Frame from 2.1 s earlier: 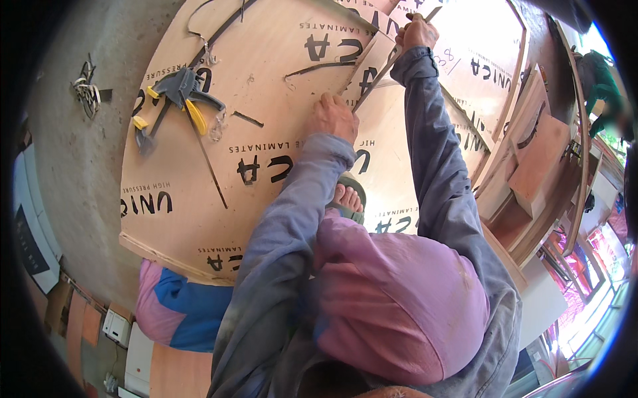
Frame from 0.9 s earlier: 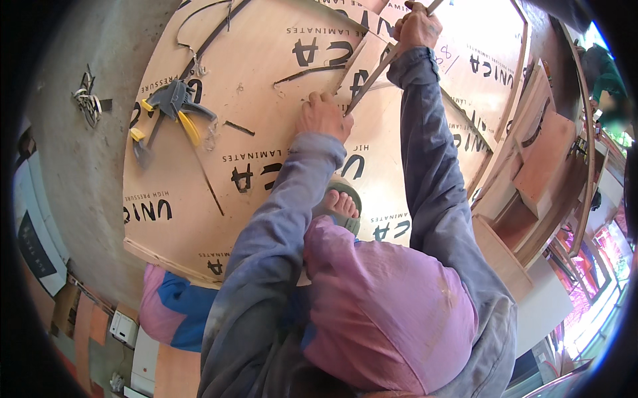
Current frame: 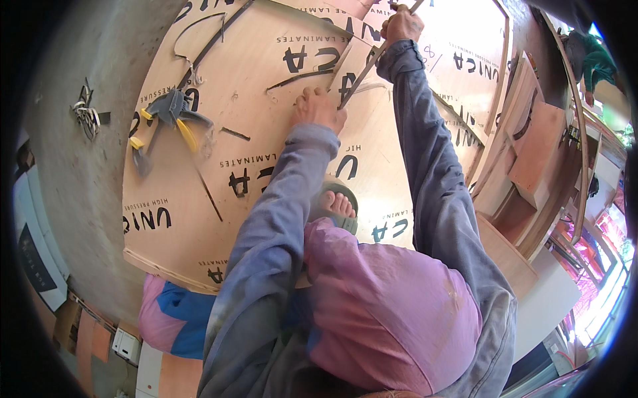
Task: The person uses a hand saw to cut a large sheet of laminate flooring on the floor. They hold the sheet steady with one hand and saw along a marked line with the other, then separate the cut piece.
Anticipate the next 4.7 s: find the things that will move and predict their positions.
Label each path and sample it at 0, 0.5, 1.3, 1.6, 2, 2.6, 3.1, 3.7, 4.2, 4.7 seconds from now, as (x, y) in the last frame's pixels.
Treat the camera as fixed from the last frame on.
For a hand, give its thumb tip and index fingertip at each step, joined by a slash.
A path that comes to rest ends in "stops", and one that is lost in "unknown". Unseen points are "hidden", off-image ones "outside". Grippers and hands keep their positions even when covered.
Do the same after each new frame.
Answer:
long flat metal file: (382, 51) (380, 50) (389, 43) (388, 39) (381, 44) (391, 30) (386, 33) (396, 42) (382, 42) (386, 40)
left hand: (342, 111)/(318, 97) (347, 104)/(327, 92) (350, 99)/(325, 86) (353, 94)/(333, 82) (354, 99)/(333, 87) (361, 82)/(339, 72) (360, 80)/(337, 69) (357, 103)/(332, 86) (353, 100)/(332, 88) (351, 98)/(327, 86)
right hand: (401, 5)/(391, 5) (397, 3)/(389, 5) outside outside (391, 7)/(386, 9) outside outside outside outside outside

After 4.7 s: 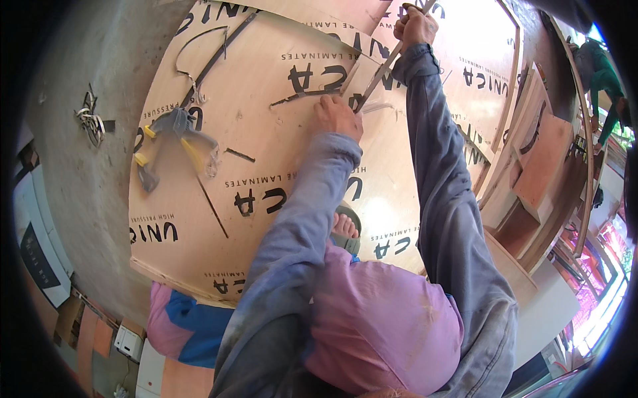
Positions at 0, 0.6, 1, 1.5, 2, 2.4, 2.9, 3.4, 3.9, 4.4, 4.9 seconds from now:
long flat metal file: (395, 54) (390, 56) (398, 42) (400, 44) (396, 43) (399, 38) (399, 45) (416, 42) (331, 35) (315, 118) (308, 113)
left hand: (357, 115)/(333, 103) (360, 114)/(338, 100) (366, 99)/(344, 87) (366, 103)/(344, 89) (363, 94)/(340, 82) (368, 89)/(346, 76) (365, 77)/(353, 71) (325, 128)/(314, 119) (153, 242)/(156, 241) (183, 227)/(182, 225) (183, 241)/(177, 247)
right hand: (410, 10)/(404, 7) (403, 14)/(398, 15) outside (417, 2)/(407, 0) outside outside outside (422, 15)/(427, 13) (326, 51)/(331, 42) (323, 110)/(330, 85) (322, 194)/(326, 170)

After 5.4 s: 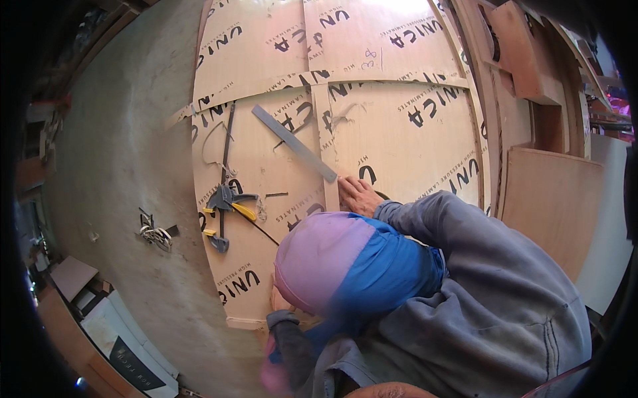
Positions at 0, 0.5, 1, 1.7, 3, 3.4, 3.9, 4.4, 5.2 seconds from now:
long flat metal file: (294, 143) (294, 143) (294, 143) (294, 143) (294, 143) (294, 143) (294, 143) (294, 143) (290, 206)
left hand: (294, 280)/(286, 275) (297, 288)/(285, 278) (299, 286)/(286, 271) (286, 293)/(276, 282) (310, 288)/(283, 274) (312, 285)/(284, 271) (310, 285)/(283, 272) (310, 285)/(287, 273) (285, 310)/(283, 306)
right hand: (347, 213)/(342, 188) (348, 202)/(339, 184) (329, 86)/(333, 87) (322, 103)/(324, 106) (330, 80)/(333, 72) (339, 84)/(336, 71) (324, 88)/(327, 88) (307, 132)/(313, 123) (342, 173)/(334, 169)

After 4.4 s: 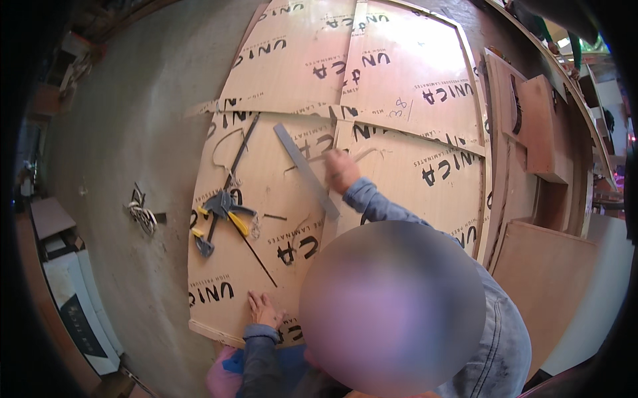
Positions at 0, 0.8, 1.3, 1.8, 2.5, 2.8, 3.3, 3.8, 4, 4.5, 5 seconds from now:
long flat metal file: (306, 171) (293, 233) (297, 368) outside (70, 333) (131, 248) (166, 328) (124, 283) (118, 270) (105, 236) (92, 152)
left hand: (283, 314)/(261, 296) (251, 331)/(250, 327) (208, 389)/(211, 385) outside (102, 325)/(106, 325) (101, 321)/(105, 319) (70, 269)/(75, 265) (67, 170)/(73, 167) (78, 121)/(82, 121) (120, 40)/(128, 37) outside/(150, 2)
right hand: (319, 164)/(327, 157) (350, 214)/(342, 209) (357, 341)/(361, 332) outside (89, 326)/(74, 284) (130, 247)/(140, 234) (178, 310)/(184, 315) (132, 275)/(142, 273) (119, 243)/(125, 246) (108, 235)/(105, 230) (89, 152)/(90, 151)

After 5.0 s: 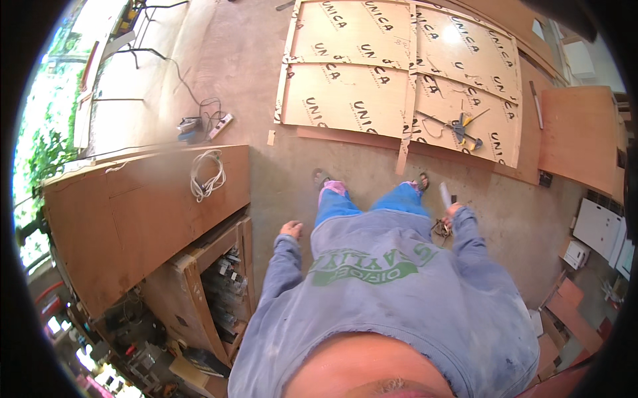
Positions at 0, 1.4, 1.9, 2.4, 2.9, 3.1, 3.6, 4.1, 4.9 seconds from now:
long flat metal file: (449, 204) (412, 157) (343, 112) (337, 71) (327, 50) (300, 32) (356, 53) (406, 84) (402, 69)
left hand: (300, 224)/(299, 222) (246, 162)/(244, 164) (235, 56)/(237, 54) (277, 45)/(283, 50) (299, 6)/(297, 9) outside (344, 5)/(343, 8) (418, 62)/(422, 68) (419, 77)/(420, 83)
right hand: (447, 210)/(445, 213) (405, 163)/(403, 161) (323, 112)/(324, 122) (309, 70)/(314, 76) (304, 46)/(307, 50) (273, 27)/(276, 31) (344, 50)/(340, 51) (401, 81)/(407, 86) (391, 66)/(405, 72)

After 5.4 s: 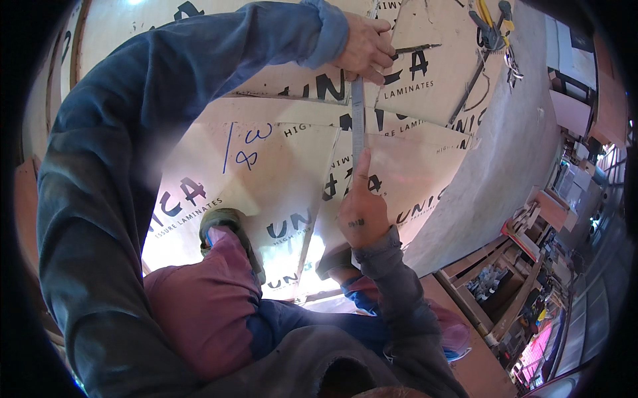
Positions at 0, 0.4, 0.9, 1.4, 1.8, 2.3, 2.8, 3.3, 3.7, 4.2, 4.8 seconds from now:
long flat metal file: (359, 154) (368, 162) (377, 168) (395, 174) (390, 178) (387, 176) (404, 126) (429, 68) (448, 7) (469, 44) (469, 109)
left hand: (348, 79)/(381, 84) (357, 76)/(380, 84) (350, 77)/(381, 80) (356, 53)/(380, 50) (352, 103)/(340, 92) (323, 57)/(311, 55) (327, 68)/(348, 52) outside (366, 2)/outside outside outside
right hand: (351, 197)/(369, 152) (370, 203)/(384, 153) (373, 192)/(386, 162) (392, 199)/(405, 162) (385, 201)/(398, 169) (382, 194)/(396, 159) (406, 141)/(419, 95) (437, 90)/(427, 47) outside (445, 19)/(442, 34) (461, 93)/(430, 69)

